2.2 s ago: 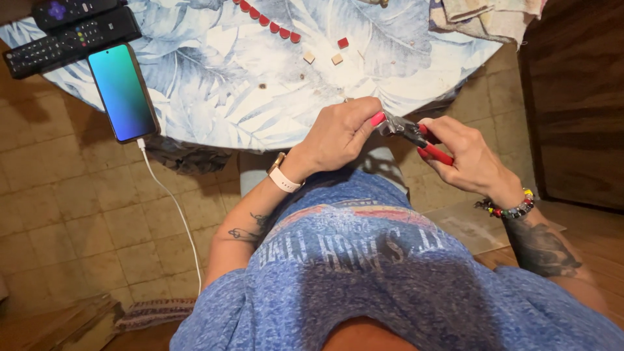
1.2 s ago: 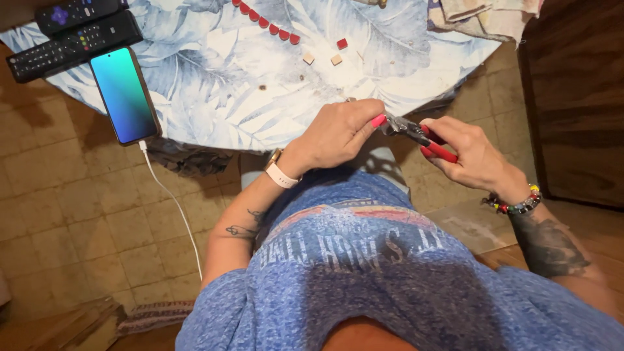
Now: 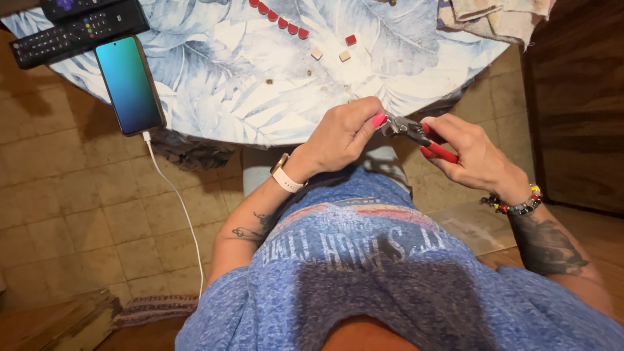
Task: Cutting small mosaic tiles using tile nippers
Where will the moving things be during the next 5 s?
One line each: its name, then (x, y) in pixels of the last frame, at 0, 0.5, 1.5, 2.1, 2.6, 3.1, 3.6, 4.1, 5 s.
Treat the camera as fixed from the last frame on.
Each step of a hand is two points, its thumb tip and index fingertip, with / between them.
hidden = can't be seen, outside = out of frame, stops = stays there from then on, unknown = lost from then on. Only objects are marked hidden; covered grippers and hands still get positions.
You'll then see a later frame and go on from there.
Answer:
red-handled tile nippers: (421, 137) (423, 138) (422, 138) (427, 77) (416, 39) (411, 36) (414, 34) (414, 32) (402, 47)
small red mosaic tile: hidden hidden hidden (351, 103) (301, 71) (267, 47) (238, 26) stops
small red mosaic tile with beige back: (316, 54) (316, 54) (316, 54) (316, 54) (316, 54) (316, 54) (316, 54) (316, 54) (330, 58)
left hand: (380, 118)/(374, 128) (383, 117)/(384, 124) (383, 116)/(385, 125) (346, 109)/(347, 108) (299, 81)/(299, 75) (230, 28)/(220, 30) (200, 25)/(191, 16) (323, 61)/(311, 49) (320, 52)/(320, 58)
right hand: (426, 151)/(421, 129) (425, 154)/(424, 132) (427, 154)/(423, 136) (402, 102)/(397, 85) (390, 73)/(386, 58) (387, 66)/(385, 49) (391, 64)/(390, 48) (393, 66)/(389, 49) (369, 88)/(378, 59)

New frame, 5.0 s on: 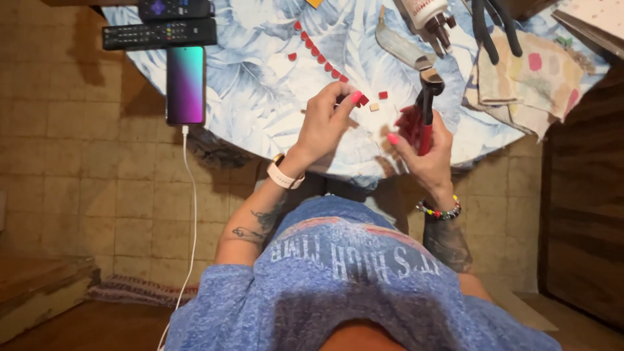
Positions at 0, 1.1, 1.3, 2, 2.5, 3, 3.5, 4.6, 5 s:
red-handled tile nippers: (426, 107) (418, 128) (423, 140) (408, 152) (412, 160) (430, 180) (437, 189) (432, 193) (431, 203)
small red mosaic tile with beige back: (363, 100) (384, 137) (382, 135) (375, 126) (383, 134) hidden hidden hidden hidden
left hand: (356, 94)/(355, 99) (379, 135)/(381, 140) (372, 138)/(369, 146) (366, 121)/(362, 135) (374, 131)/(374, 141) (400, 154)/(399, 164) (409, 161)/(413, 164) (402, 168)/(410, 170) (399, 179)/(406, 179)
right hand: (390, 133)/(404, 112) (381, 145)/(399, 125) (405, 148)/(405, 136) (414, 172)/(412, 149) (417, 182)/(417, 155) (438, 198)/(434, 184) (441, 211)/(438, 178) (435, 208)/(435, 194) (434, 221)/(429, 193)

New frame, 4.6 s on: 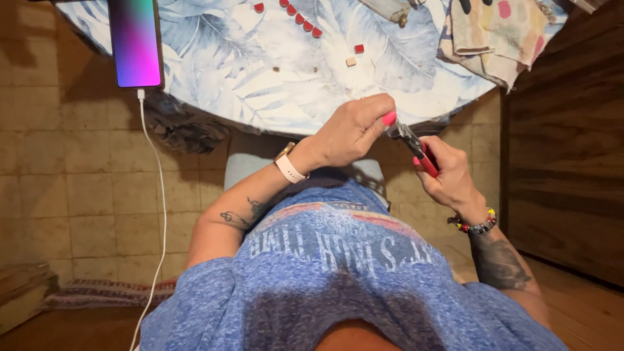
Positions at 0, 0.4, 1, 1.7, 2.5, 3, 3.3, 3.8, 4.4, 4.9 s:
red-handled tile nippers: (414, 148) (415, 155) (409, 158) (413, 159) (412, 159) (410, 162) (410, 158) (411, 157) (410, 158) (414, 162)
left hand: (388, 116)/(396, 118) (387, 127)/(392, 128) (381, 136)/(379, 139) (383, 136)/(380, 142) (377, 139)/(380, 140) (373, 145)/(375, 145) (375, 140)/(378, 140) (378, 140)/(374, 142) (377, 141)/(375, 145) (384, 143)/(382, 146)
right hand: (418, 163)/(417, 148) (419, 173)/(414, 145) (415, 182)/(410, 151) (417, 176)/(414, 151) (422, 176)/(415, 148) stops

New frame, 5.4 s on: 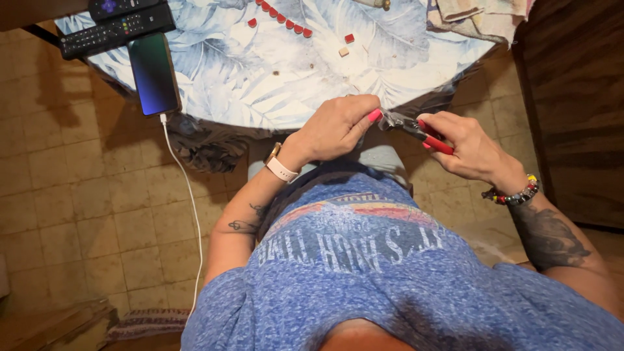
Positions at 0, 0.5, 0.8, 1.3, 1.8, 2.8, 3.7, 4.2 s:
red-handled tile nippers: (419, 131) (417, 130) (416, 130) (417, 132) (421, 133) (418, 134) (417, 127) (411, 15)
left hand: (374, 115)/(381, 115) (376, 114)/(376, 120) (375, 115)/(376, 120) (375, 114)/(376, 122) (380, 117)/(384, 121) (374, 122)/(389, 117) (372, 111)/(383, 109) (285, 26)/(285, 24)
right hand: (432, 149)/(416, 121) (429, 149)/(416, 119) (429, 150)/(415, 119) (430, 152)/(416, 123) (433, 150)/(421, 127) (431, 151)/(415, 124) (431, 142)/(418, 121) (388, 50)/(389, 26)

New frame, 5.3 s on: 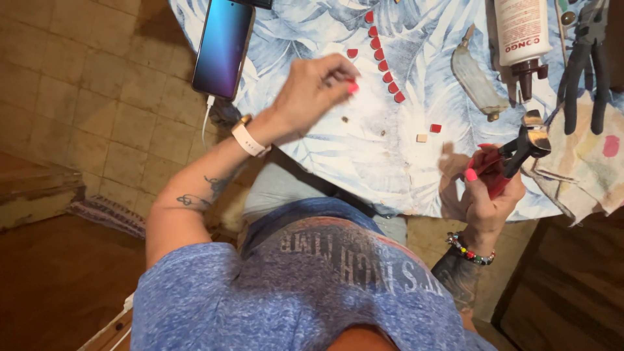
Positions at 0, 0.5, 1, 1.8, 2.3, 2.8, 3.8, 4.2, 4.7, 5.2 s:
red-handled tile nippers: (513, 158) (519, 160) (521, 155) (440, 206) (432, 233) (433, 234) (453, 245) (460, 238) (446, 251) (444, 254)
small red mosaic tile with beige back: (350, 82) (340, 51) stops
small red mosaic tile with beige back: (421, 138) (421, 138) (421, 138) (422, 190) (401, 226) (401, 237) (405, 223) (406, 240) (428, 238) (433, 241)
left hand: (350, 85)/(357, 83) (342, 52)/(345, 45) (409, 126)/(410, 112) (422, 190)/(417, 191) (391, 232)/(387, 236) (392, 243)/(388, 249) (402, 235)/(397, 248) (401, 251)/(400, 258) (429, 247)/(419, 253) (435, 248)/(428, 249)
right hand: (469, 169)/(486, 147) (471, 171)/(487, 150) (474, 171)/(490, 150) (409, 205)/(440, 198) (390, 242)/(412, 224) (401, 247)/(415, 227) (400, 232)/(430, 226) (406, 250)/(427, 231) (441, 272)/(450, 253) (438, 275)/(451, 252)

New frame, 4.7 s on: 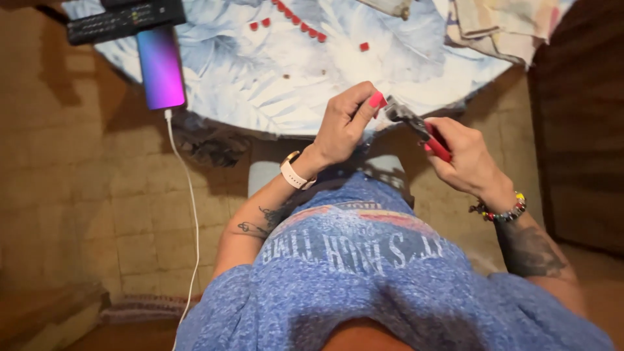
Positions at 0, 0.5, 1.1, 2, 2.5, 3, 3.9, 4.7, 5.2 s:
red-handled tile nippers: (419, 128) (421, 133) (425, 136) (438, 145) stops
small red mosaic tile with beige back: (382, 102) (391, 107) (389, 111) (409, 120) (407, 120) hidden hidden hidden hidden
left hand: (379, 96)/(380, 115) (388, 99)/(388, 112) (383, 104)/(385, 117) (404, 112)/(404, 122) (403, 113)/(401, 121) (401, 116)/(399, 127) (398, 121)/(397, 126) (396, 119)/(397, 128) (397, 122)/(391, 130)
right hand: (427, 150)/(423, 126) (427, 156)/(425, 126) (432, 161)/(426, 133) (446, 166)/(441, 139) (442, 164)/(436, 135) (439, 164)/(437, 145) (442, 167)/(433, 141) (442, 168)/(435, 145) (447, 162)/(436, 135)

